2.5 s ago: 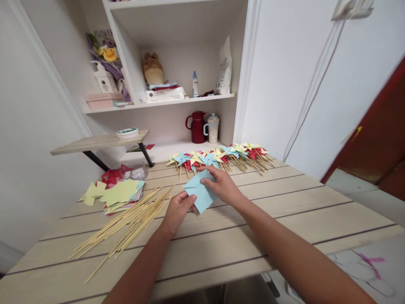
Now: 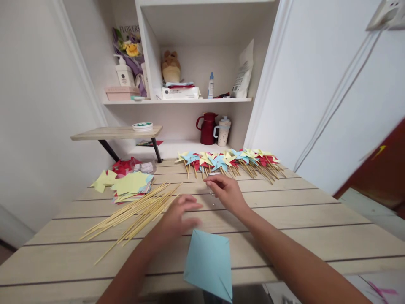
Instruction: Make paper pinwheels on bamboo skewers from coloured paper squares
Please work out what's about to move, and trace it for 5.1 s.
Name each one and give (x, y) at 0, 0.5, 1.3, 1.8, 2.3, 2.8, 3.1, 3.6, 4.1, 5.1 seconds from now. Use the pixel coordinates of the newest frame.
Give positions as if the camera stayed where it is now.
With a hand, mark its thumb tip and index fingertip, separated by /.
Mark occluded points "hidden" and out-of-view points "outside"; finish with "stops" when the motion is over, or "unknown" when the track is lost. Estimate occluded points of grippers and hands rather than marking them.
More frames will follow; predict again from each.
light blue paper square: (209, 263) (200, 235) (198, 184) (201, 186) (189, 184) (189, 184) (192, 181) (195, 182) (196, 182) (206, 185)
left hand: (205, 223)/(205, 208) (192, 226)/(190, 224) (185, 184)/(184, 180) (195, 184)/(199, 183) (185, 183)/(187, 179) (184, 182)/(189, 177) (186, 182)/(195, 179) (189, 183)/(198, 183) (199, 193)/(198, 181) (204, 192)/(192, 174)
right hand: (209, 182)/(205, 183) (214, 177)/(211, 177) (209, 178)/(212, 180) (209, 177)/(211, 180) (207, 184)/(204, 173) (204, 196)/(194, 189) (200, 193)/(197, 193) (202, 190)/(202, 193) (203, 190)/(204, 194) (207, 182)/(207, 183)

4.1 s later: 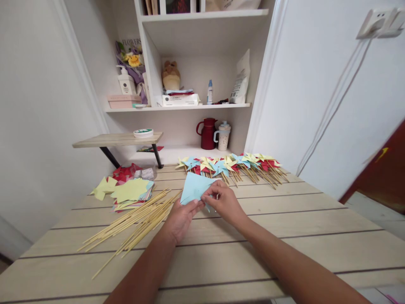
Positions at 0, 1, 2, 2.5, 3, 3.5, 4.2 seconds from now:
light blue paper square: (197, 188) (207, 192) (201, 194) (202, 194) (192, 194) (186, 193) (187, 194)
left hand: (201, 200)/(198, 187) (205, 199)/(192, 180) (200, 195)/(200, 205) (200, 195)/(201, 191) (192, 193)/(191, 195) (185, 192)/(185, 193) (188, 193)/(187, 194)
right hand: (204, 197)/(205, 200) (208, 189)/(208, 189) (206, 188)/(205, 194) (204, 193)/(205, 194) (210, 187)/(209, 182) (207, 195)/(202, 189) (205, 198)/(202, 200)

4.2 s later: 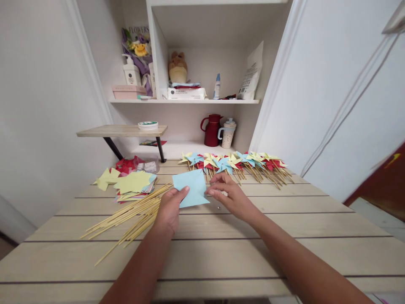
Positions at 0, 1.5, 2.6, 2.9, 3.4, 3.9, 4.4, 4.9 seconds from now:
light blue paper square: (190, 188) (197, 191) (199, 192) (200, 193) (201, 193) (206, 195) (211, 198) (215, 188)
left hand: (192, 187)/(191, 189) (200, 192)/(200, 190) (202, 192)/(201, 194) (204, 192)/(202, 195) (206, 193)/(204, 196) (206, 196)/(205, 199) (210, 198)/(211, 204) (210, 194)/(204, 179)
right hand: (210, 193)/(206, 195) (204, 197)/(203, 199) (207, 196)/(208, 198) (207, 197)/(209, 200) (208, 198)/(210, 201) (211, 192)/(211, 177) (208, 198)/(210, 197) (215, 185)/(213, 186)

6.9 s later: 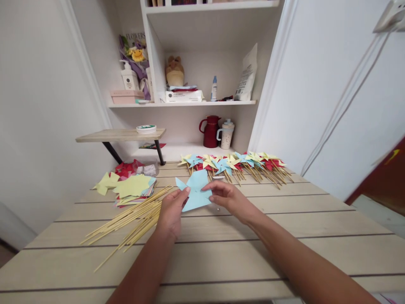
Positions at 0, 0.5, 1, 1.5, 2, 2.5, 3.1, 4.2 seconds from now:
light blue paper square: (195, 191) (195, 192) (197, 193) (200, 195) (199, 195) (200, 194) (201, 193) (204, 190)
left hand: (193, 188)/(193, 191) (193, 189)/(193, 191) (193, 190)/(195, 192) (198, 192)/(199, 195) (199, 192)/(198, 197) (200, 193)/(197, 200) (200, 193)/(197, 201) (204, 193)/(203, 190)
right hand: (208, 198)/(204, 193) (210, 194)/(204, 192) (207, 200)/(201, 194) (205, 202)/(206, 205) (205, 198)/(209, 202) (206, 197)/(211, 200) (206, 195)/(210, 185) (208, 193)/(213, 170)

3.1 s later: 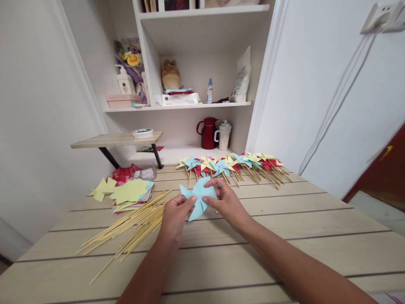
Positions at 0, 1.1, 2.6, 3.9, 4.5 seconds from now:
left hand: (198, 197)/(195, 205) (202, 197)/(201, 194) (190, 193)/(193, 188) (194, 194)/(192, 199) (196, 197)/(193, 206)
right hand: (204, 199)/(208, 189) (206, 197)/(210, 173) (206, 196)/(206, 194) (204, 198)/(202, 197) (202, 198)/(201, 199)

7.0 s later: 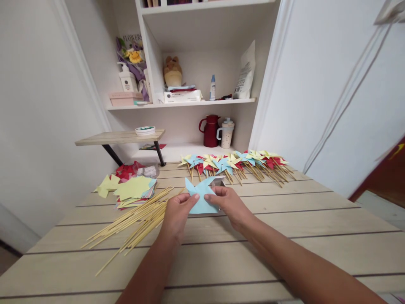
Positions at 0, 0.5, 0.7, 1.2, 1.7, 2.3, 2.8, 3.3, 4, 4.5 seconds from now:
light blue paper square: (202, 197) (191, 193) (190, 193) (195, 193) (198, 193) (200, 195) (198, 194) (198, 191) (202, 194) (205, 197)
left hand: (201, 195)/(200, 197) (190, 191)/(191, 193) (189, 190)/(190, 192) (196, 193)/(196, 196) (201, 197)/(198, 200) (204, 197)/(198, 205) (201, 195)/(198, 202) (198, 193)/(198, 195) (203, 194)/(204, 196) (199, 197)/(193, 180)
right hand: (203, 196)/(205, 199) (209, 193)/(207, 189) (206, 201)/(201, 197) (201, 203)/(202, 204) (205, 197)/(207, 199) (205, 197)/(208, 201) (205, 195)/(206, 196) (202, 197)/(199, 189) (206, 196)/(210, 199) (209, 197)/(207, 198)

